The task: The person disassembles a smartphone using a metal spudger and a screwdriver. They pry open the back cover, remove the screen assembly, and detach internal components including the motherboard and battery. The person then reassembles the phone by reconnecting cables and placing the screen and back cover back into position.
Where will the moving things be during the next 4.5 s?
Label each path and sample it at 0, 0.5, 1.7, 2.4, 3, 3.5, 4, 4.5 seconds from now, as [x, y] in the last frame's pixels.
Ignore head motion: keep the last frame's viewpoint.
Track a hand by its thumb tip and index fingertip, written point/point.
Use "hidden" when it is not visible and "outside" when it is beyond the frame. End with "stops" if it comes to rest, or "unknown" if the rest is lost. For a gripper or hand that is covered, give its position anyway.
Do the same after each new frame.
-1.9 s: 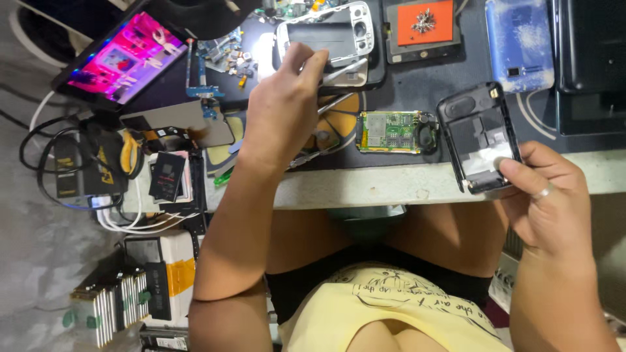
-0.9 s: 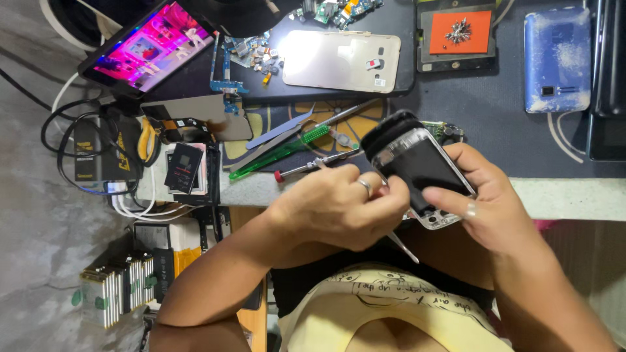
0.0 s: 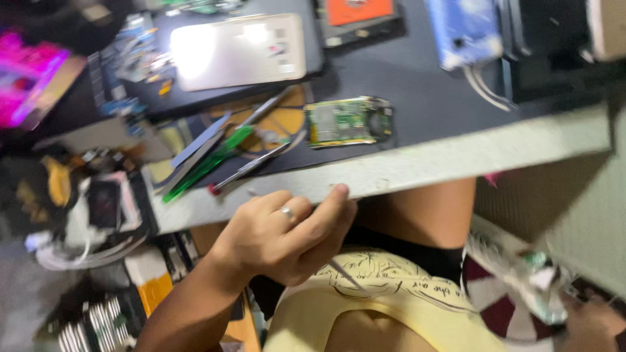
metal spudger: [335, 265] [337, 259] [327, 219] [366, 148] [376, 137] [377, 137] [371, 129] [359, 114]
green motherboard with screen: [348, 122] [348, 122] [374, 137] [422, 105] [431, 106] [429, 106] [411, 111] [402, 104]
left hand: [339, 207]/[342, 200] [338, 219]/[346, 205] [328, 181]/[323, 170] [356, 106]/[362, 93] [373, 99]/[377, 70] [361, 104]/[374, 76] [368, 90]/[362, 81] [373, 90]/[366, 71]
right hand: [566, 285]/[561, 288] [559, 289]/[546, 301] [384, 164]/[388, 108] [414, 102]/[415, 54] [415, 98]/[409, 61] [413, 99]/[405, 64] [404, 111]/[402, 67] [406, 113]/[413, 65]

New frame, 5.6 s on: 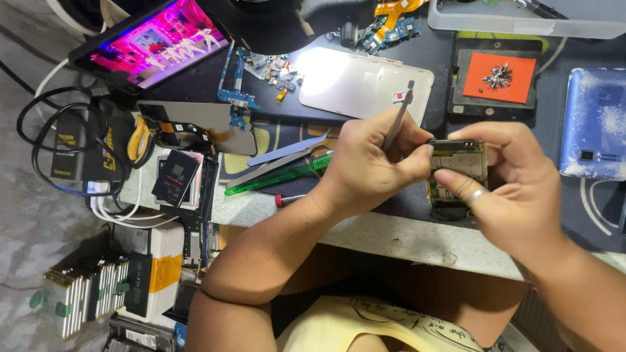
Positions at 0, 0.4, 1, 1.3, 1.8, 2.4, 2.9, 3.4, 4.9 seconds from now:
metal spudger: [395, 127] [394, 124] [416, 140] [408, 134] [418, 150] [421, 135] [420, 136] [411, 129] [436, 167]
green motherboard with screen: [458, 179] [459, 177] [446, 181] [447, 177] [448, 176] [448, 179] [444, 192] [448, 190] [446, 197]
left hand: [433, 153]/[425, 146] [439, 150]/[431, 138] [445, 160]/[423, 146] [440, 152]/[420, 136] [428, 150]/[434, 131] [437, 153]/[428, 139] [433, 158]/[416, 151] [433, 153]/[426, 145] [431, 165]/[440, 150]
right hand: [441, 177]/[461, 139] [446, 173]/[460, 131] [436, 179]/[443, 141] [436, 180]/[445, 130] [454, 158]/[453, 129] [449, 160]/[448, 134] [444, 170]/[441, 141] [446, 164]/[441, 138] [437, 175]/[429, 154]

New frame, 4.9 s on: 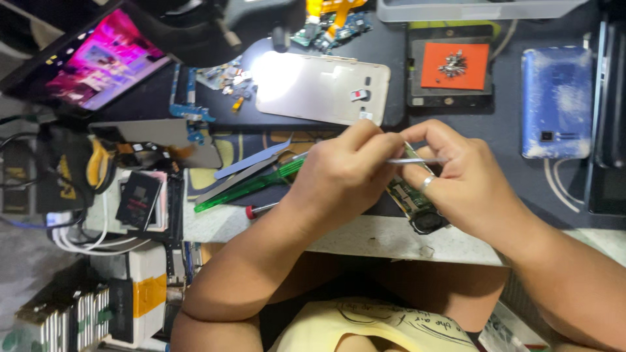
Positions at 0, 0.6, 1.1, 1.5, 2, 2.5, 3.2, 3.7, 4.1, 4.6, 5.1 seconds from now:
metal spudger: [399, 161] [396, 159] [363, 189] [350, 140] [353, 139] [364, 141] [357, 127] [338, 185] [355, 191] [309, 236] [353, 231]
green motherboard with screen: [414, 191] [413, 190] [428, 164] [445, 118] [437, 129] [403, 162] [399, 161] [421, 143] [422, 134] [421, 156] [407, 185]
left hand: [395, 160]/[400, 144] [395, 163]/[390, 150] [384, 150]/[384, 129] [370, 127]/[367, 122] [363, 133]/[367, 118] [371, 143]/[371, 135] [380, 125]/[370, 125] [315, 195]/[330, 176] [342, 212]/[345, 186] [331, 222]/[320, 214] [351, 216]/[354, 198]
right hand: [404, 167]/[395, 146] [401, 170]/[388, 143] [426, 172]/[395, 121] [421, 155]/[443, 75] [419, 167]/[437, 87] [396, 199]/[397, 120] [382, 190]/[404, 117] [402, 182]/[424, 111] [400, 177]/[415, 110] [424, 143]/[418, 138] [396, 167]/[388, 168]

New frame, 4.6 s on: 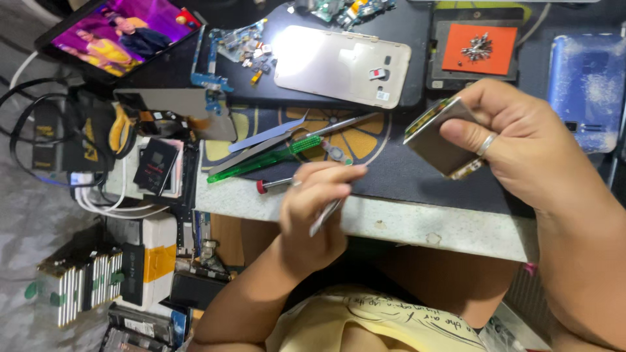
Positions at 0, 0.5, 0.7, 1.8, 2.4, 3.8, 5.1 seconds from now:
metal spudger: [331, 208] [371, 210] [362, 210] [397, 225] [402, 221] [317, 212] [366, 167]
green motherboard with screen: [446, 139] [429, 169] [424, 173] [432, 184] [432, 182] [431, 181] [428, 184]
red-capped precision screwdriver: [284, 182] [284, 182] [284, 182] [284, 182] [284, 182] [284, 182] [301, 170]
left hand: [352, 197]/[343, 185] [371, 195]/[376, 176] [371, 192]/[375, 176] [407, 184]/[404, 183] [408, 180]/[404, 182] [367, 190]/[355, 196] [288, 179]/[283, 168]
right hand: [451, 125]/[445, 121] [418, 150]/[409, 152] [409, 155]/[406, 153] [404, 162]/[420, 166] [412, 165]/[426, 163] [403, 163]/[424, 163] [393, 181]/[402, 144]

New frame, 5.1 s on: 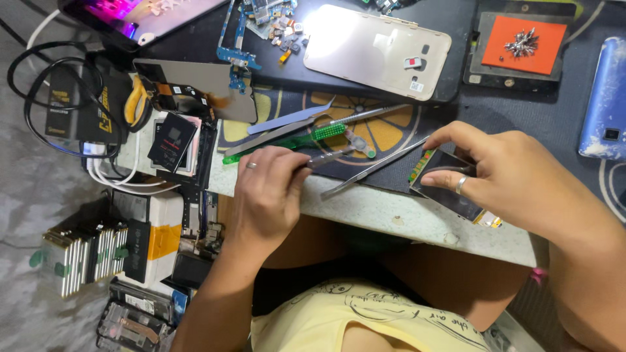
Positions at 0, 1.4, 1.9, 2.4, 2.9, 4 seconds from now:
red-capped precision screwdriver: [325, 158] [406, 158] [406, 144] [426, 144] stops
left hand: [308, 167]/[304, 155] [405, 167]/[380, 140] [413, 152]/[390, 131] [418, 153]/[419, 133] [415, 146]/[410, 128] [425, 150]/[406, 125]
right hand: [417, 179]/[428, 142] [426, 176]/[443, 140] [425, 176]/[444, 143] [421, 173]/[446, 148] [422, 178]/[446, 148] [422, 173]/[444, 137]

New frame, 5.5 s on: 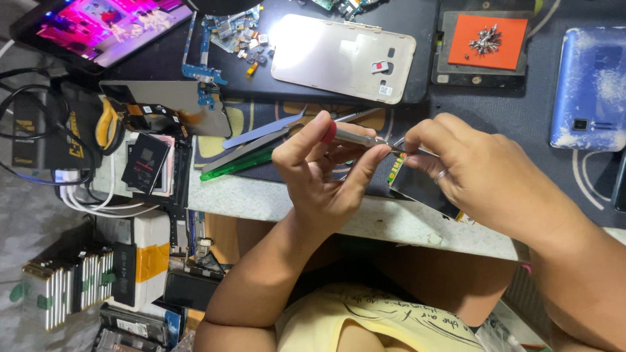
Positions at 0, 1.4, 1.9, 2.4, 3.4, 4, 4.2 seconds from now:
green motherboard with screen: [425, 186] [434, 176] [437, 174] [448, 165] [445, 159] [455, 156] [460, 158]
red-capped precision screwdriver: [360, 139] [311, 153] [370, 150] [433, 142] [421, 122] [429, 122] [436, 128]
left hand: [380, 153]/[323, 121] [306, 165]/[282, 165] [347, 162]/[352, 135] [416, 152]/[401, 130] [416, 141]/[416, 142] [418, 145]/[423, 130] [423, 152]/[421, 137]
right hand: [411, 164]/[414, 145] [409, 177]/[410, 144] [419, 166]/[413, 138] [444, 154]/[434, 122] [428, 162]/[442, 128] [423, 156]/[445, 131] [427, 160]/[441, 136]

